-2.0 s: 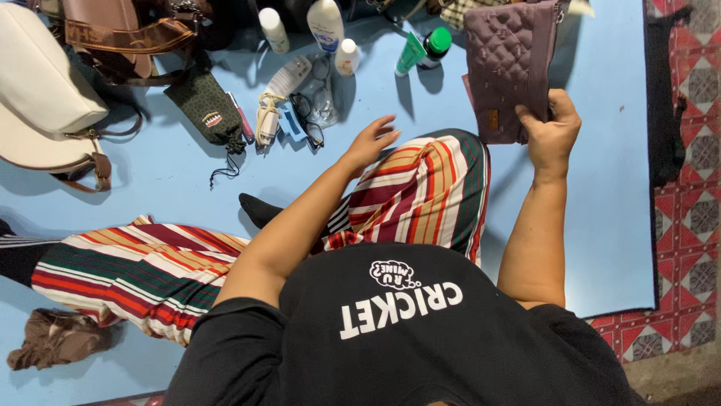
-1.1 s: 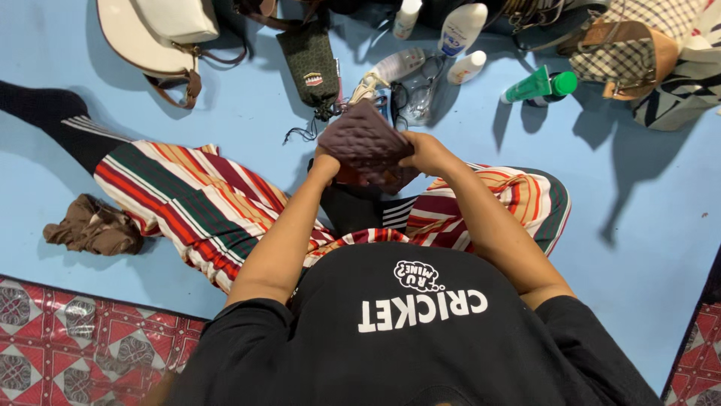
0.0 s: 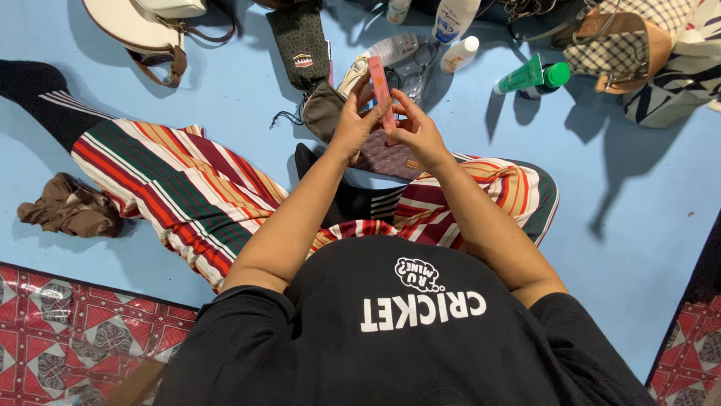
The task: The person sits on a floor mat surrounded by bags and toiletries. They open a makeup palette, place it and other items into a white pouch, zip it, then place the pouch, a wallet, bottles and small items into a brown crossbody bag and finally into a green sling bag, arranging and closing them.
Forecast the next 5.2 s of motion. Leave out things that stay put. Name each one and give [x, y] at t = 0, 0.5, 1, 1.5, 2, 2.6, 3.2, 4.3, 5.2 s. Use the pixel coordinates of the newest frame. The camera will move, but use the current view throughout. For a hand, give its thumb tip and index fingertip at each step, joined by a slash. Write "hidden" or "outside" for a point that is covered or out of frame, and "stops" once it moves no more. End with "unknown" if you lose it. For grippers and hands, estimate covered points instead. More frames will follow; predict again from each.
pink makeup palette: [381, 92] [386, 99] [391, 131] [378, 99] [383, 97] [383, 98] [385, 89] [385, 91] [389, 93]
left hand: [386, 103]/[370, 73] [393, 109]/[384, 95] [379, 108]/[379, 88] [380, 113]/[370, 88] [376, 114]/[368, 84] [386, 116]/[355, 83] [339, 104]/[357, 93] [344, 102]/[360, 96] [361, 102]/[363, 84]
right hand: [390, 132]/[393, 92] [394, 123]/[393, 100] [415, 103]/[416, 81] [395, 119]/[400, 91] [412, 116]/[418, 80] [408, 113]/[405, 91] [428, 104]/[430, 80] [427, 107]/[427, 82] [422, 109]/[423, 85]

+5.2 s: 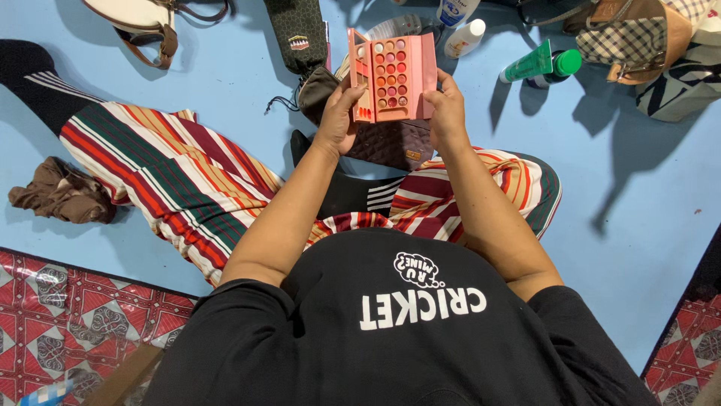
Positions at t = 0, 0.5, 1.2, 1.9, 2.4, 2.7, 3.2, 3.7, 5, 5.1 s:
pink makeup palette: [391, 77] [392, 78] [385, 74] [382, 79] [372, 85] [371, 86] [378, 89] [460, 95] [481, 126] [481, 126]
cream bag with brown strap: [122, 12] [122, 12] [122, 12] [122, 12] [122, 12] [122, 12] [122, 12] [122, 12] [91, 7] [90, 4]
left hand: [360, 86]/[364, 67] [366, 88]/[364, 66] [352, 85]/[363, 75] [368, 86]/[356, 70] [376, 90]/[354, 77] [377, 90]/[355, 75] [380, 93]/[362, 80] [389, 107]/[382, 95] [169, 30]/[133, 42] [169, 31]/[135, 39]
right hand: [426, 94]/[427, 68] [424, 95]/[424, 69] [420, 88]/[419, 61] [412, 92]/[409, 66] [400, 96]/[393, 76] [395, 103]/[393, 77] [399, 104]/[401, 71] [485, 94]/[479, 82] [353, 185]/[366, 194] [352, 185]/[365, 195]

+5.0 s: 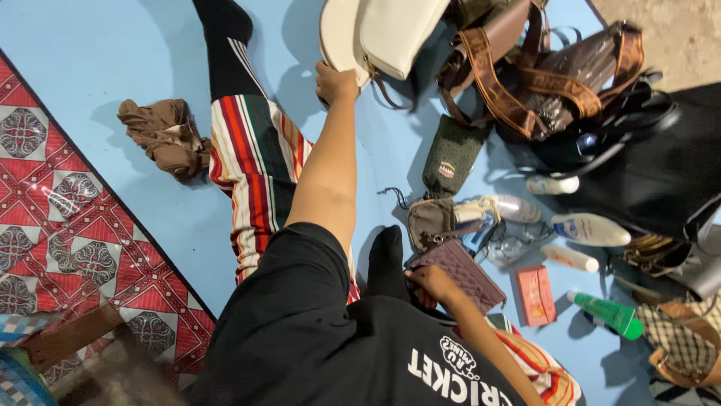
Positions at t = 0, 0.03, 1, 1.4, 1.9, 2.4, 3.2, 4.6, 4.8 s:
cream bag with brown strap: [341, 39] [343, 38] [422, 155] [493, 260] [455, 276] [552, 354] outside [489, 363] [482, 359]
right hand: [410, 275]/[414, 289] [409, 274]/[413, 289] [408, 259]/[414, 273] [491, 281]/[521, 286] [512, 266]/[536, 263] [508, 257]/[547, 231] [464, 275]/[466, 267] [442, 362]/[440, 347] [430, 321]/[444, 298]

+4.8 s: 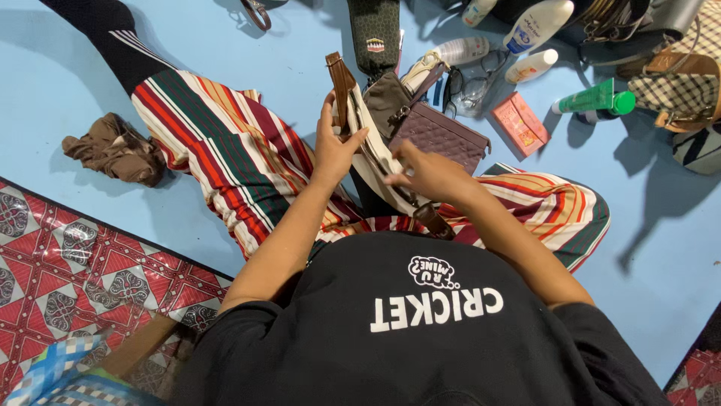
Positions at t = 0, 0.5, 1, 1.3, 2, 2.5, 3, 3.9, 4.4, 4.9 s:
mauve quilted wallet: [442, 139] [442, 139] [437, 130] [449, 128] hidden [435, 129] [379, 145] [378, 145] [412, 122] [401, 139]
cream bag with brown strap: [377, 158] [389, 154] [385, 154] [387, 156] [393, 177] [387, 172] [389, 167] [385, 154] [422, 116] [418, 137]
left hand: [366, 131]/[331, 92] [351, 150]/[333, 97] [349, 152]/[332, 97] [352, 153]/[335, 100] [361, 149]/[336, 95] [359, 153]/[336, 99] [355, 137]/[346, 108] [351, 132]/[343, 111] [371, 140]/[358, 120] [381, 141]/[362, 122]
right hand: [389, 186]/[399, 161] [427, 143]/[435, 126] [445, 143]/[458, 109] [458, 140]/[464, 119] [431, 151]/[461, 126] [423, 153]/[436, 130] [419, 173]/[400, 138] [396, 171]/[396, 156] [418, 134]/[417, 124] [409, 156]/[407, 135]

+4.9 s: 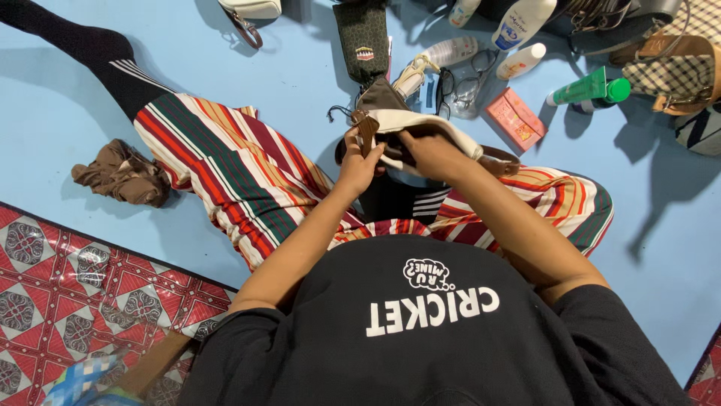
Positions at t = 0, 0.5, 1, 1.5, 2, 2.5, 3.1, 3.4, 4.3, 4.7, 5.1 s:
cream bag with brown strap: [419, 140] [415, 137] [420, 133] [422, 143] [403, 136] [416, 141] [421, 131] [419, 134] [415, 138] stops
dark green drawstring pouch: [363, 39] [363, 39] [363, 39] [363, 39] [364, 32] [387, 22] [399, 142] [404, 139] hidden hidden hidden
clear bottle with white cap: [452, 51] [452, 51] [452, 51] [452, 51] [452, 51] [452, 51] [452, 51] [452, 51] [452, 51] [452, 51] [443, 39]
left hand: [382, 146]/[363, 128] [374, 146]/[350, 137] [381, 114]/[381, 112] [383, 120]/[387, 119] [377, 134]/[381, 131] [377, 134]/[381, 130] [366, 130]/[384, 121] [361, 136]/[378, 121] [374, 145]/[386, 130] [374, 145]/[384, 134] [372, 138]/[384, 128]
right hand: [411, 159]/[408, 139] [405, 156]/[401, 142] [416, 155]/[400, 142] [412, 129]/[400, 123] [378, 55]/[401, 56] [409, 40]/[413, 23] [429, 158]/[421, 135] [432, 156]/[427, 146] [417, 169]/[413, 158] [406, 177]/[406, 157] [450, 58]/[440, 46]

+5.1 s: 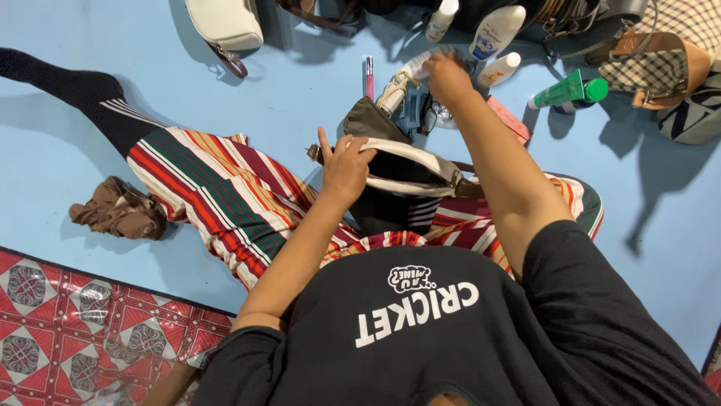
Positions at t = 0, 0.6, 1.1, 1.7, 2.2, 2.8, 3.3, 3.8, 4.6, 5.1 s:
clear bottle with white cap: [424, 63] [426, 44] [401, 180] hidden hidden hidden hidden hidden hidden hidden
white bottle with blue label: [496, 33] [496, 33] [496, 33] [496, 33] [493, 47] [496, 44] [411, 165] [389, 170] hidden hidden
left hand: [363, 164]/[374, 154] [367, 165]/[376, 151] [363, 167]/[378, 149] [364, 166]/[381, 147] [361, 167]/[378, 147] [360, 162]/[375, 154] [365, 153]/[377, 150] [363, 150]/[372, 144] [370, 151]/[372, 145] [382, 166]/[377, 159]
right hand: [434, 78]/[423, 68] [429, 66]/[427, 34] [402, 188]/[401, 166] [405, 178]/[408, 160] [488, 68]/[488, 50] [509, 46]/[530, 31] [426, 183]/[439, 161] [408, 187]/[405, 164] [404, 185]/[394, 164] [389, 181]/[388, 169]

